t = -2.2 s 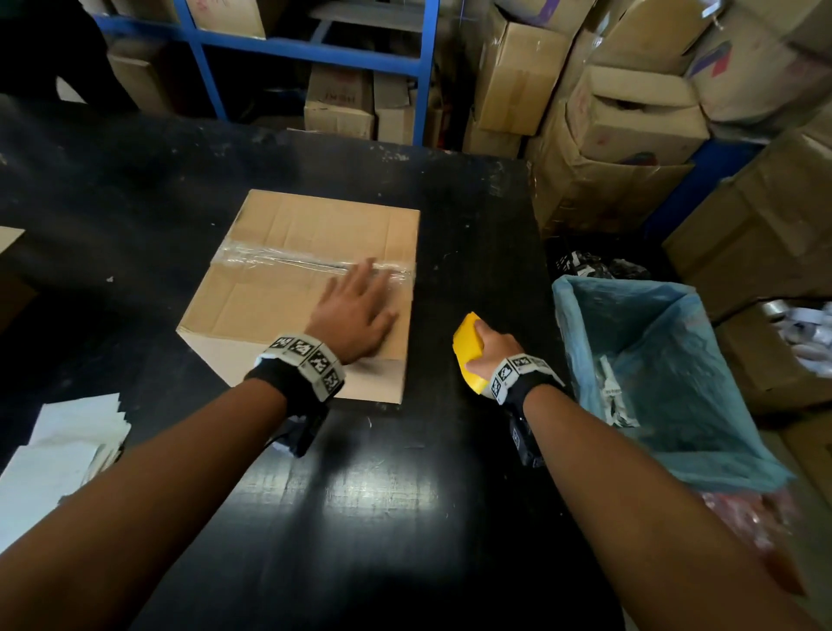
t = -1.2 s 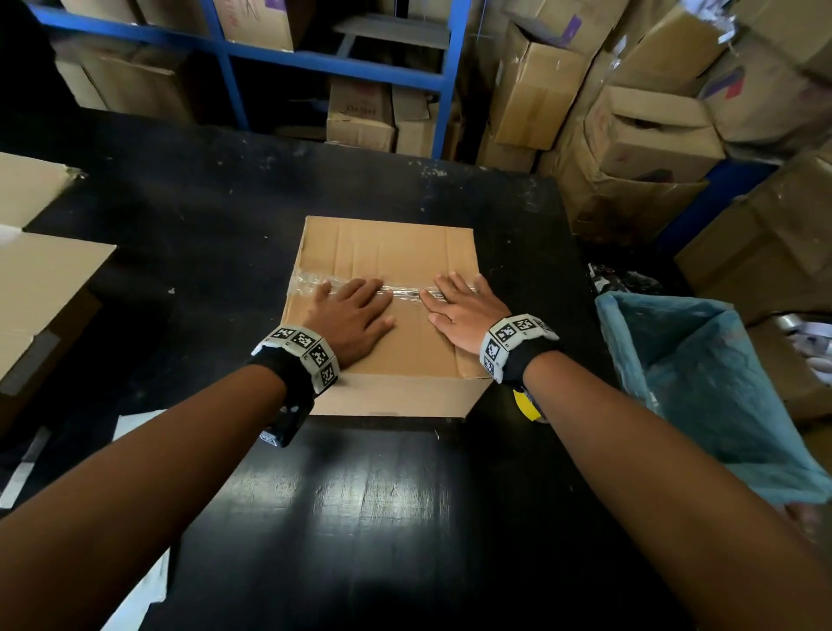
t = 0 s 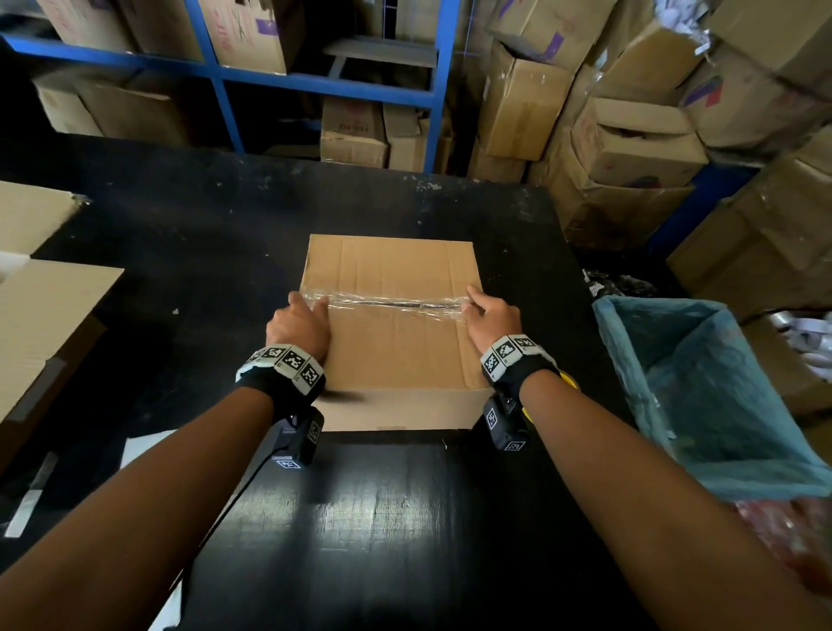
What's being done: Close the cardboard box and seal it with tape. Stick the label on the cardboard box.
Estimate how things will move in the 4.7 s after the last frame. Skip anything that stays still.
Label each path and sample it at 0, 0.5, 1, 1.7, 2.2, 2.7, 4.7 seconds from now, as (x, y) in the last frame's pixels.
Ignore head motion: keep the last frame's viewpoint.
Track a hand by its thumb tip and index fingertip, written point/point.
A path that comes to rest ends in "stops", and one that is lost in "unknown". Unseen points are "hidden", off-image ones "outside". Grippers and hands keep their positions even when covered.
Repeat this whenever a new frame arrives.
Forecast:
taped cardboard box: (393, 328) (387, 330) (386, 344) (400, 353) (396, 359) stops
white printed shipping label: hidden hidden hidden hidden (82, 611) hidden (232, 415)
left hand: (324, 299)/(297, 305) (338, 323)/(337, 299) (386, 379)/(364, 338) (322, 397)/(321, 365) outside unknown
right hand: (470, 301)/(471, 285) (459, 329)/(461, 322) (443, 334)/(457, 306) (436, 359)/(466, 348) (196, 441)/(194, 425) unknown

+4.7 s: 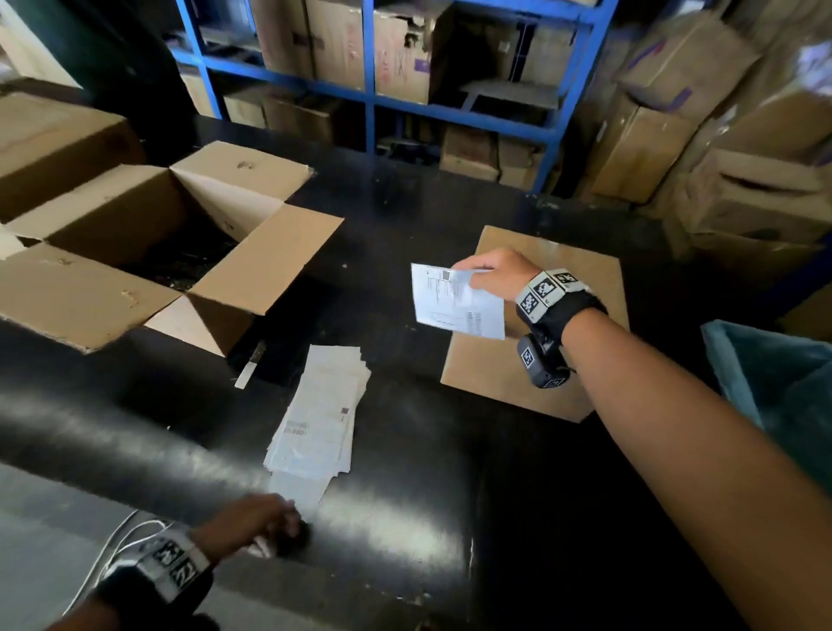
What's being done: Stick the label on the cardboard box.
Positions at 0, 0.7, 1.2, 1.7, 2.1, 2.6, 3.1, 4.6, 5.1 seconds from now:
white printed shipping label: (458, 301) (484, 210) (479, 177) (475, 185) (466, 192) (491, 237) (481, 239) (482, 253) (471, 269)
left hand: (292, 492)/(296, 513) (458, 210)/(454, 218) (457, 185)/(458, 192) (454, 193)/(455, 199) (454, 212)/(440, 189) (473, 248)/(476, 243) (464, 244)/(468, 244) (463, 248)/(469, 251) (462, 248)/(465, 256)
right hand: (473, 280)/(454, 272) (509, 186)/(518, 159) (496, 247)/(491, 252) (496, 253)/(491, 255) (500, 242)/(494, 247) (490, 240)/(481, 247) (482, 239)/(474, 243) (475, 250)/(471, 251) (470, 255)/(469, 257)

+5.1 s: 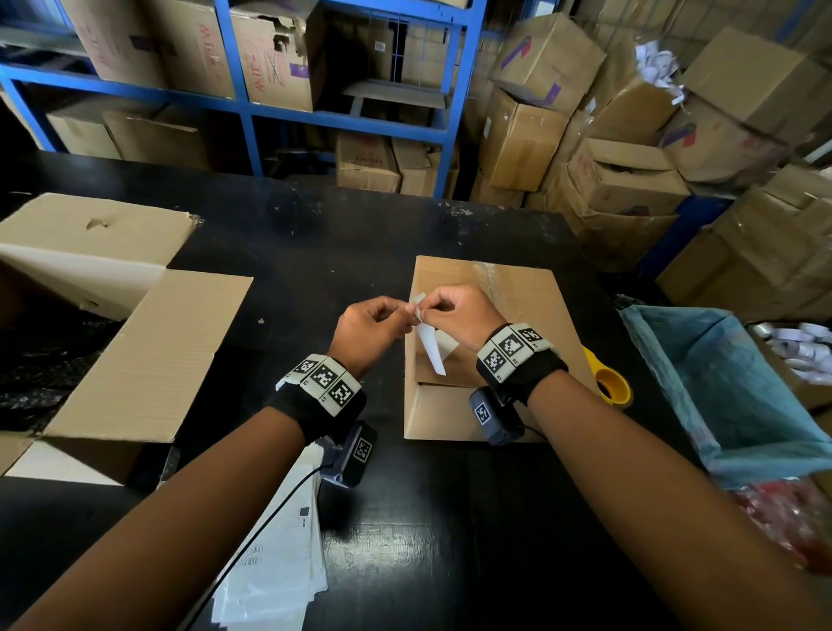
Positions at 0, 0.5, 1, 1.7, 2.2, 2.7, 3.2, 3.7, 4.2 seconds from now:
white printed shipping label: (433, 337) (431, 339) (432, 339) (435, 314) (464, 312) (432, 347) (401, 375) (404, 411) (436, 419)
white label backing paper: hidden hidden hidden hidden (475, 245) (525, 299) (544, 371) (475, 494) (487, 502)
left hand: (412, 306)/(416, 313) (407, 312)/(407, 317) (397, 311)/(405, 317) (394, 317)/(401, 325) (412, 342)/(420, 352) (371, 375)/(373, 386) (349, 398)/(348, 405) (365, 456)/(361, 463) (406, 466)/(402, 465)
right hand: (420, 309)/(418, 309) (415, 315)/(412, 314) (420, 311)/(418, 312) (440, 293)/(438, 295) (514, 276)/(510, 280) (579, 263)/(572, 266) (593, 357)/(585, 357) (493, 481)/(492, 477) (440, 399)/(460, 419)

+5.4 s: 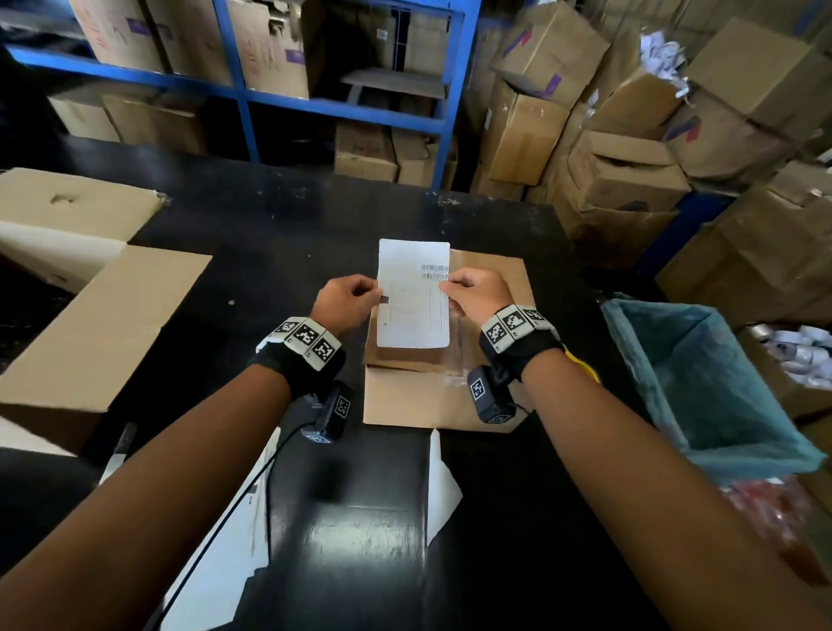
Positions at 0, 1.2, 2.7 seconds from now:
white printed shipping label: (413, 294) (408, 306) (409, 313)
left hand: (378, 288)/(381, 293) (378, 293)/(378, 291) (402, 298)/(399, 271)
right hand: (444, 284)/(441, 283) (430, 301)/(435, 296) (430, 299)/(425, 278)

